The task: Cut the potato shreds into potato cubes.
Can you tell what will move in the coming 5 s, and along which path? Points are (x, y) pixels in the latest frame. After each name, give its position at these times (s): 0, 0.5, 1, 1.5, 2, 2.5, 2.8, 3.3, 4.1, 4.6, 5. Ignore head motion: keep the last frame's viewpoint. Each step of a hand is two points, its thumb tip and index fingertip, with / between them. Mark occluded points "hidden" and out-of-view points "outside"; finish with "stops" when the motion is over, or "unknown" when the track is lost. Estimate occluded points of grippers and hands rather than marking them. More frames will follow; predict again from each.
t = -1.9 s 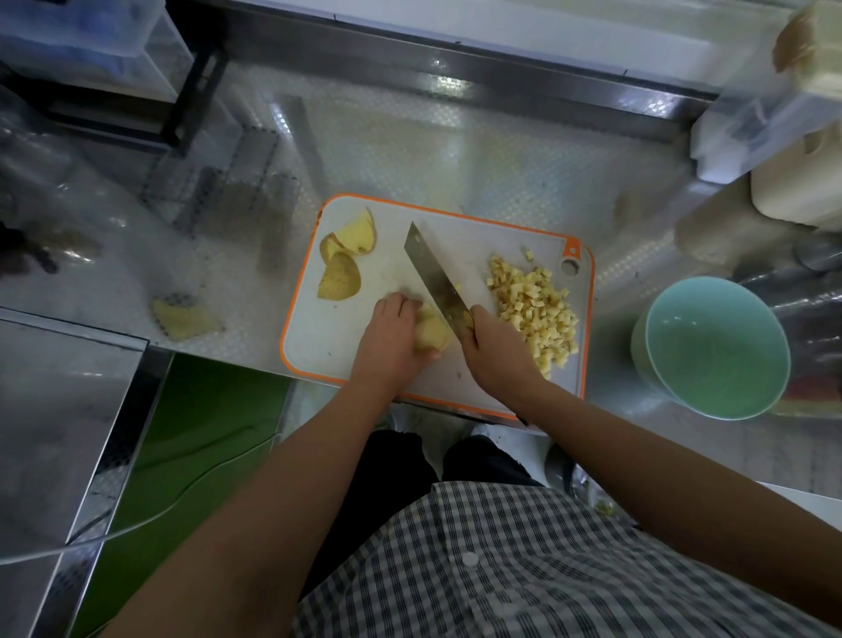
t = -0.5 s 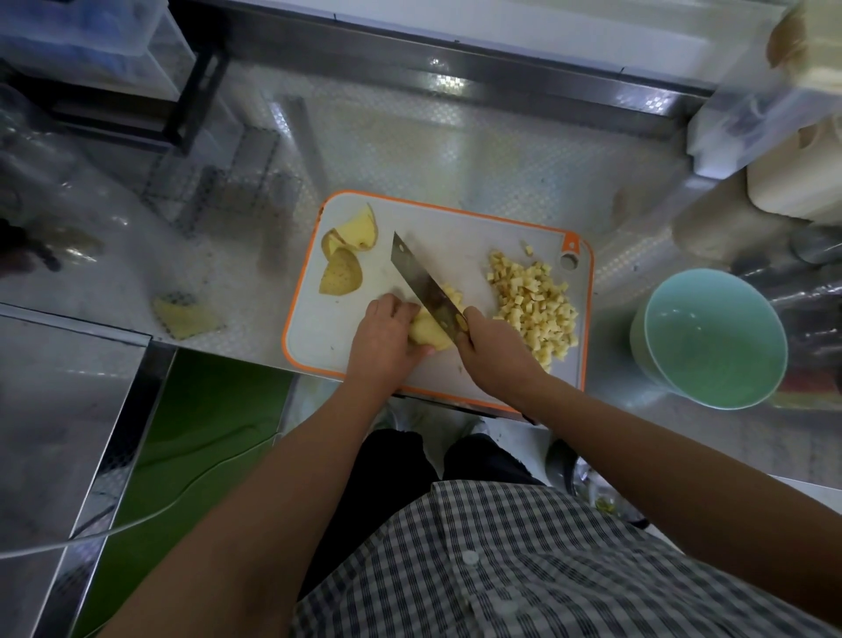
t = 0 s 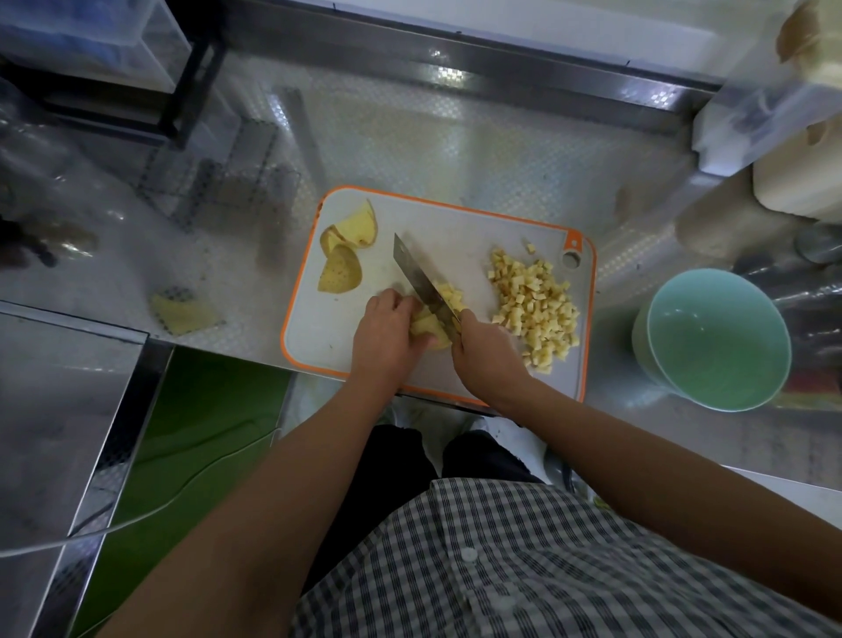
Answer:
cleaver with black handle: (433, 296) (434, 291) (441, 286) (429, 299) (428, 305) (422, 299) (417, 299) (417, 309) (426, 312) (490, 265) (552, 266)
bunch of potato shreds: (432, 321) (433, 325) (434, 327) (435, 325) (434, 326) (435, 320) (437, 316) (444, 309) (452, 306) (463, 287) (463, 287)
thin potato strip: hidden hidden hidden (482, 321) (482, 321) (482, 321) (482, 321) (482, 321) (482, 321) (463, 319) (449, 317)
left hand: (432, 338)/(414, 312) (424, 328)/(418, 310) (425, 327)/(419, 310) (416, 327)/(415, 315) (414, 328)/(417, 324) (409, 325)/(411, 323) (411, 325)/(413, 326) (409, 331)/(411, 331) (383, 316)/(380, 316) (440, 311)/(442, 309) (489, 317)/(490, 313)
right hand: (461, 333)/(465, 332) (462, 331)/(468, 330) (464, 328)/(469, 328) (456, 336)/(460, 330) (457, 342)/(459, 337) (453, 338)/(457, 334) (445, 339)/(453, 323) (445, 348)/(450, 342) (450, 346)/(453, 341) (502, 299)/(508, 311) (558, 303)/(561, 308)

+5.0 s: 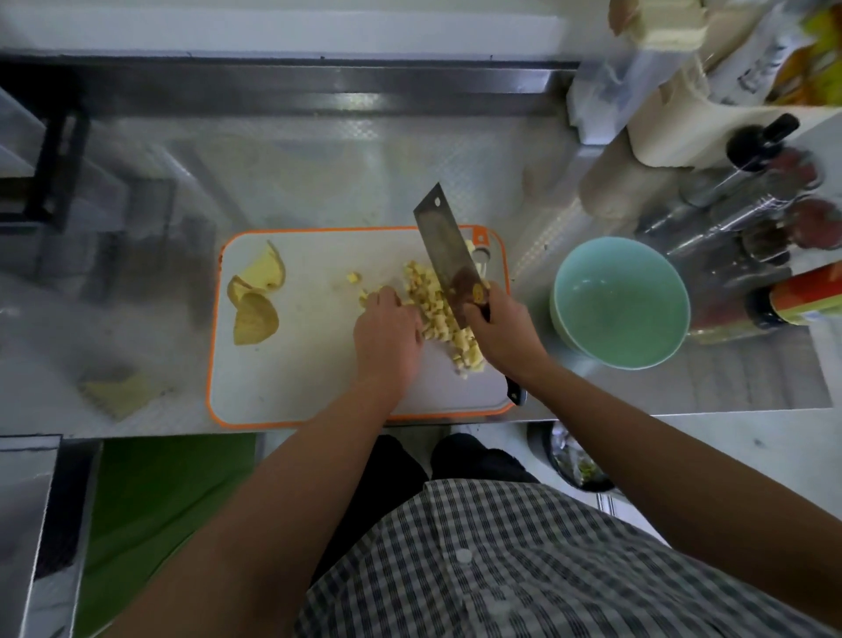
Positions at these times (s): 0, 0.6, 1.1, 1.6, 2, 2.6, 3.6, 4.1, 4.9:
cleaver with black handle: (457, 268) (363, 310) (351, 321) (351, 324) (348, 324) (348, 317) (344, 316) (347, 314) (334, 354)
thin potato strip: (372, 341) (352, 343) (349, 348) (348, 352) (347, 352) (349, 346) (350, 346) (353, 341) hidden
left hand: (414, 331)/(414, 325) (344, 349)/(335, 344) (342, 356)/(338, 351) (342, 362)/(333, 358) (345, 356)/(336, 352) (344, 349)/(340, 344) (343, 350)/(342, 346) (348, 341)/(347, 339) (292, 358)/(293, 352)
right hand: (470, 303)/(476, 306) (394, 337)/(407, 344) (391, 351)/(395, 344) (388, 352)/(394, 350) (387, 352)/(391, 348) (387, 344)/(390, 340) (385, 347)/(388, 345) (385, 346)/(388, 340) (367, 380)/(376, 383)

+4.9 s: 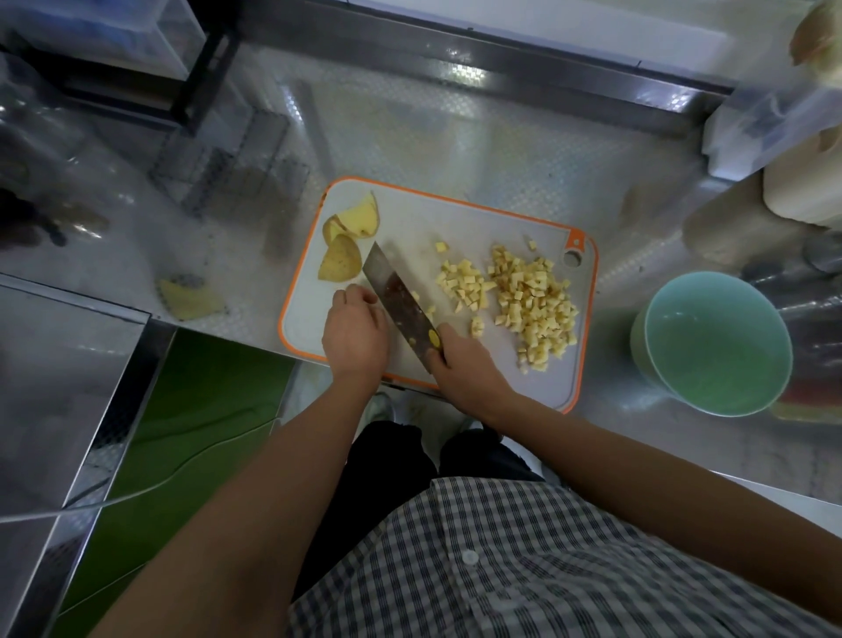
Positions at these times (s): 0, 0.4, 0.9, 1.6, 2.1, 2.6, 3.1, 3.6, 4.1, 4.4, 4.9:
cleaver with black handle: (408, 312) (493, 283) (543, 257) (555, 249) (452, 268) (432, 269) (428, 274) (432, 280) (493, 278) (496, 274) (455, 258)
pile of diced potato: (533, 303) (542, 294) (525, 290) (525, 290) (525, 290) (525, 290) (525, 290) (525, 290) (542, 291) (543, 284) (532, 281)
left hand: (367, 304)/(368, 299) (413, 302)/(415, 303) (468, 294)/(476, 291) (497, 289)/(498, 282) (419, 296)/(417, 293) (417, 297)/(418, 296) (417, 298)/(416, 302) (383, 283)/(386, 287) (419, 294)/(421, 298) (435, 282)/(438, 289) (441, 262)/(461, 285)
right hand: (432, 346)/(440, 351) (502, 316)/(507, 323) (545, 295)/(546, 304) (556, 288)/(559, 301) (471, 308)/(480, 319) (460, 311)/(463, 312) (455, 315)/(460, 315) (451, 319)/(460, 328) (504, 316)/(510, 323) (509, 310)/(516, 317) (487, 339)/(483, 308)

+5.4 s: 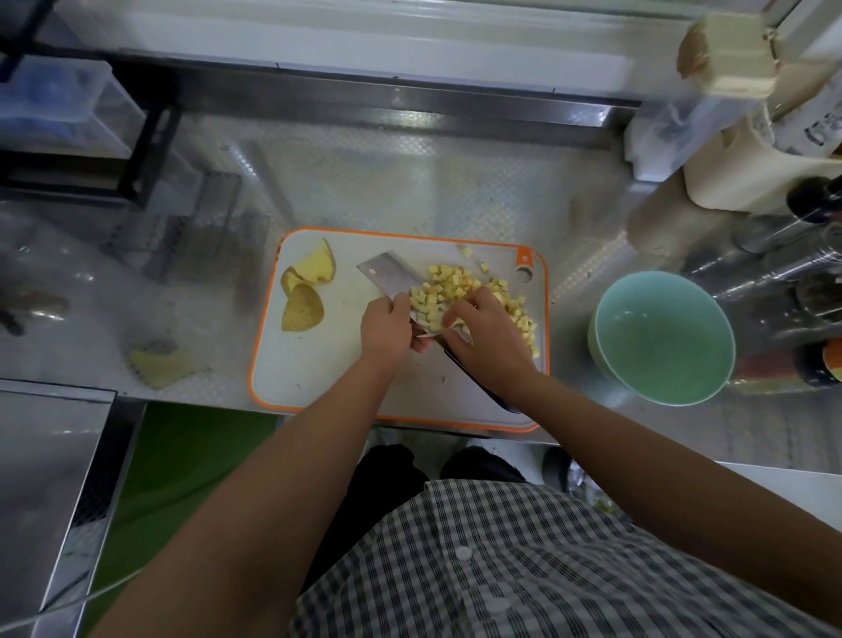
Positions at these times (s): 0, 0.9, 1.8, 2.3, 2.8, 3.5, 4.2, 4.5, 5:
cleaver with black handle: (407, 289) (395, 297) (416, 305) (410, 310) (407, 300) (395, 317) (389, 315) (391, 320) (385, 330)
thin potato strip: (425, 335) (408, 337) (396, 342) (403, 340) (399, 346) (391, 351) (387, 351) hidden hidden
left hand: (399, 297)/(422, 322) (384, 306)/(405, 323) (378, 344)/(383, 335) (390, 344)/(392, 340) (384, 348)/(387, 349) (383, 357)/(380, 353) (378, 358)/(377, 353) stops
right hand: (447, 327)/(449, 323) (424, 338)/(456, 317) (440, 339)/(450, 347) (435, 344)/(440, 345) (430, 334)/(434, 328) (421, 351)/(425, 345) (421, 354)/(425, 348) (420, 355)/(425, 349) (415, 364)/(419, 361)

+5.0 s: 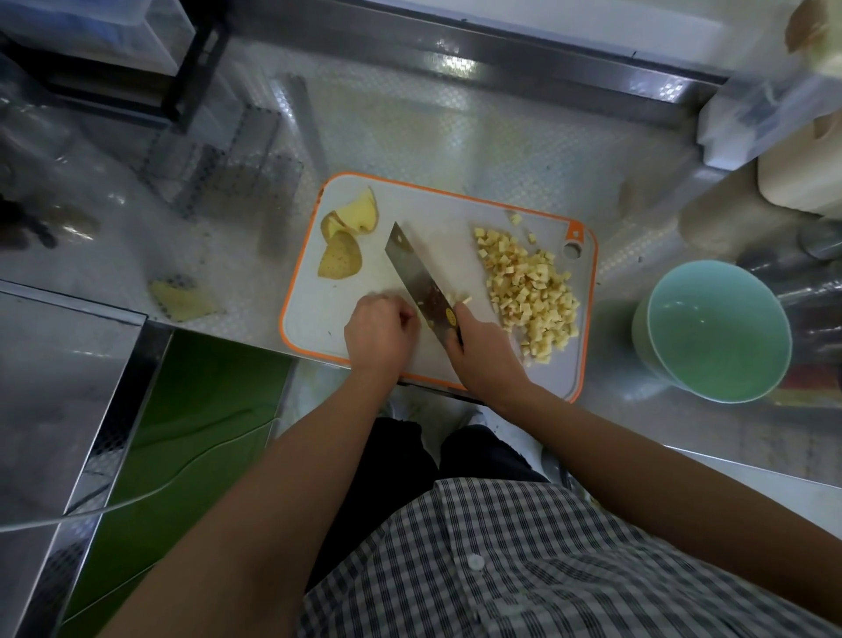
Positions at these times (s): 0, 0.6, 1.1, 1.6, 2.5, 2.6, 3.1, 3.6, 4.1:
cleaver with black handle: (425, 288) (429, 288) (461, 281) (451, 253) (462, 263) (463, 265) (461, 266) (459, 264) (452, 260)
pile of diced potato: (529, 288) (529, 288) (529, 288) (529, 288) (530, 264) (531, 265) (539, 270) stops
left hand: (408, 312)/(413, 313) (396, 310)/(400, 307) (426, 305)/(426, 309) (448, 246)/(460, 276) (437, 244)/(451, 264) (437, 244)/(448, 263) (445, 252)/(457, 264) (430, 244)/(443, 259) (422, 236)/(434, 253)
right hand: (452, 326)/(456, 324) (458, 323)/(459, 319) (487, 315)/(487, 316) (490, 330)/(487, 296) (502, 283)/(480, 250) (508, 272)/(492, 241) (492, 260)/(481, 233) (502, 273)/(491, 243) (515, 277)/(501, 250)

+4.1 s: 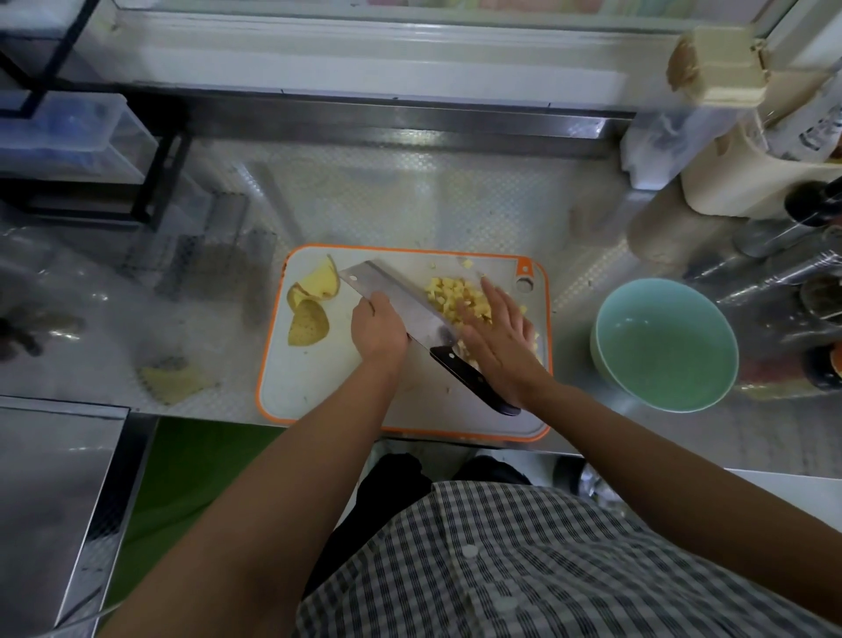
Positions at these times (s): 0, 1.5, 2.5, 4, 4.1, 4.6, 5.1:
cleaver with black handle: (410, 313) (406, 298) (427, 326) (373, 342) (373, 342) (374, 331) (373, 343)
potato wedge with skin: (308, 324) (360, 343) (388, 354) (385, 367) stops
left hand: (377, 296)/(393, 308) (363, 359)/(360, 328) (412, 371)/(375, 333) (387, 383)/(373, 374) (387, 381)/(372, 374) (385, 385)/(372, 376) (385, 387)/(370, 381)
right hand: (463, 324)/(451, 298) (427, 333)/(433, 347) (459, 355)/(464, 366) (423, 361)/(408, 351) (422, 359)/(406, 351) (411, 356)/(410, 346) (419, 360)/(409, 352)

